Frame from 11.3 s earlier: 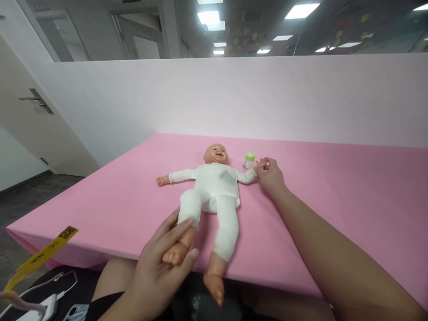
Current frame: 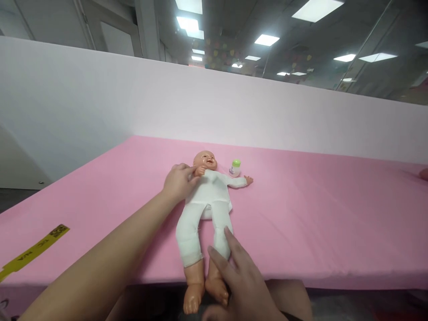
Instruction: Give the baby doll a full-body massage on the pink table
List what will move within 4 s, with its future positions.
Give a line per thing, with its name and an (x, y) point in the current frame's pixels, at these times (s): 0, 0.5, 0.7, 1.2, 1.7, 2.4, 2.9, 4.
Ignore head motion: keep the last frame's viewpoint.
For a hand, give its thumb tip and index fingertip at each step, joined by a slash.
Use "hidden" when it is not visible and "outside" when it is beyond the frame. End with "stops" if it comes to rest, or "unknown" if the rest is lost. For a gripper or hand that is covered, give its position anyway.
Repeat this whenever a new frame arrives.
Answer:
left hand: (200, 177)/(199, 172) (204, 184)/(208, 176) (203, 184)/(209, 175) (184, 169)/(183, 164) (176, 168)/(173, 168) (199, 181)/(202, 173) unknown
right hand: outside/(211, 247) (217, 262)/(219, 222) (218, 222)/(212, 201) (219, 242)/(215, 224) (229, 291)/(219, 268) (206, 214)/(204, 197) (225, 239)/(222, 217) (218, 237)/(220, 216)

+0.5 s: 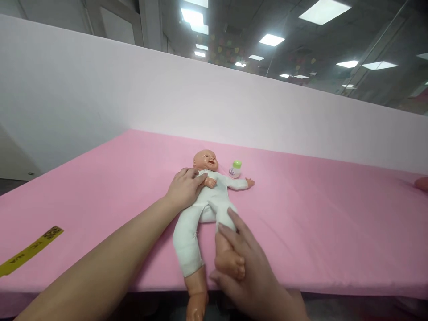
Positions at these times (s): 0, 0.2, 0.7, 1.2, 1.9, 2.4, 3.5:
baby doll in white outfit: (211, 195) (207, 195) (205, 195) (207, 196) (202, 195) (204, 196) (208, 192)
left hand: (202, 184)/(208, 176) (202, 184)/(208, 175) (183, 167)/(181, 162) (174, 166)/(171, 165) (198, 181)/(201, 173) unknown
right hand: (214, 270)/(219, 227) (217, 227)/(212, 204) (217, 248)/(214, 230) (226, 301)/(217, 276) (205, 218)/(203, 199) (224, 246)/(221, 222) (217, 244)/(220, 222)

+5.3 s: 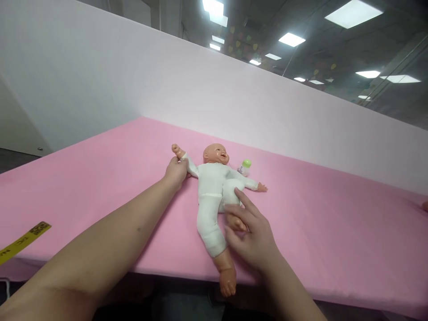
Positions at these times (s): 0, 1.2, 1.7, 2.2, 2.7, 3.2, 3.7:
left hand: (189, 159)/(188, 158) (216, 183)/(223, 174) (205, 167)/(204, 160) (192, 162)/(192, 163) (212, 178)/(218, 169) (211, 180)/(219, 169) (196, 163)/(195, 162)
right hand: (232, 225)/(225, 211) (225, 214)/(228, 194) (239, 247)/(240, 228) (233, 280)/(229, 258) (235, 228)/(234, 207) (227, 215)/(227, 196) (229, 267)/(224, 242)

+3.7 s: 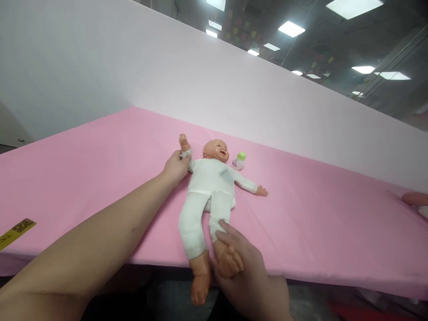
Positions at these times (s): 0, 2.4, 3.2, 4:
right hand: (220, 256)/(216, 232) (224, 263)/(219, 240) (222, 193)/(224, 176) (233, 271)/(229, 243)

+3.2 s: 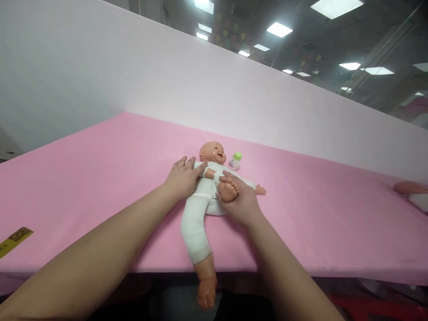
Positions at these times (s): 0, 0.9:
left hand: (199, 176)/(206, 163) (172, 152)/(169, 151)
right hand: (220, 195)/(221, 178) (235, 272)/(229, 245)

